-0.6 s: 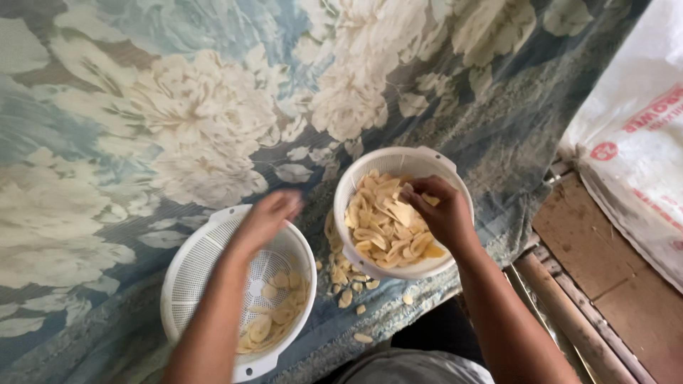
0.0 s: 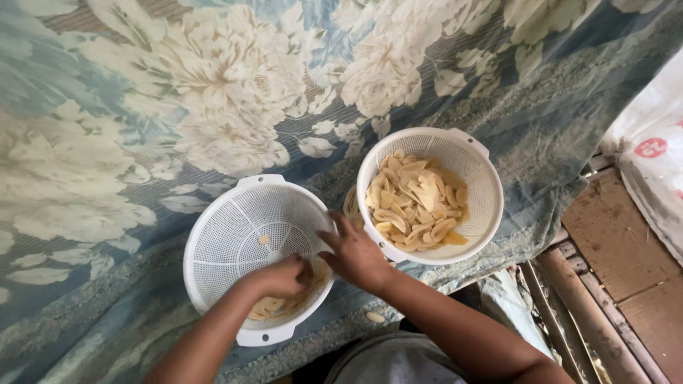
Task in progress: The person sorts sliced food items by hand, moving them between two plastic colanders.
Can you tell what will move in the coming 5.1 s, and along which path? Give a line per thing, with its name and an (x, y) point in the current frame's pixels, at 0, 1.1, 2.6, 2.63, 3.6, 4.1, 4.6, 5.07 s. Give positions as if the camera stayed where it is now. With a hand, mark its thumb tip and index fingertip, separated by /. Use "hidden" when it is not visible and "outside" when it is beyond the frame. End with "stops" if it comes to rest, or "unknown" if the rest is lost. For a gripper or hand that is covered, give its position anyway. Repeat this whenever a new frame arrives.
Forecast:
handful of banana slices: (284, 300) (318, 249) (244, 230) (244, 229) (364, 188) (371, 189) (364, 191) (380, 202)
left hand: (308, 282)/(303, 280) (331, 266)/(331, 250) (234, 230)/(238, 215) (237, 228)/(241, 212) (353, 189)/(353, 167) (364, 185)/(366, 164) (358, 189)/(365, 171) (375, 203)/(372, 184)
right hand: (325, 257)/(320, 230) (331, 244)/(330, 220) (323, 246)/(323, 239) (321, 249)/(322, 242) (379, 206)/(388, 190) (440, 184)/(442, 179) (434, 196)/(441, 188) (416, 206)/(417, 192)

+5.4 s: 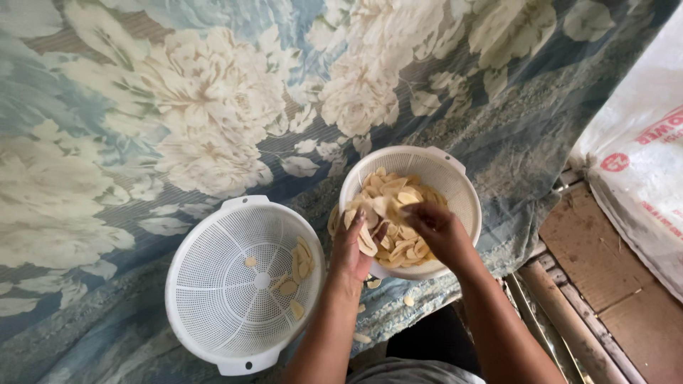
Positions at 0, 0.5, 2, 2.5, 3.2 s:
handful of banana slices: (365, 224) (361, 218) (382, 226) (381, 233) (392, 236)
left hand: (361, 214)/(361, 202) (343, 205)/(363, 195) (368, 222)/(379, 206) (376, 229)/(380, 217) (401, 237)/(399, 232)
right hand: (410, 220)/(408, 211) (439, 199)/(435, 191) (422, 213)/(426, 195) (397, 229)/(399, 221) (411, 227)/(408, 215)

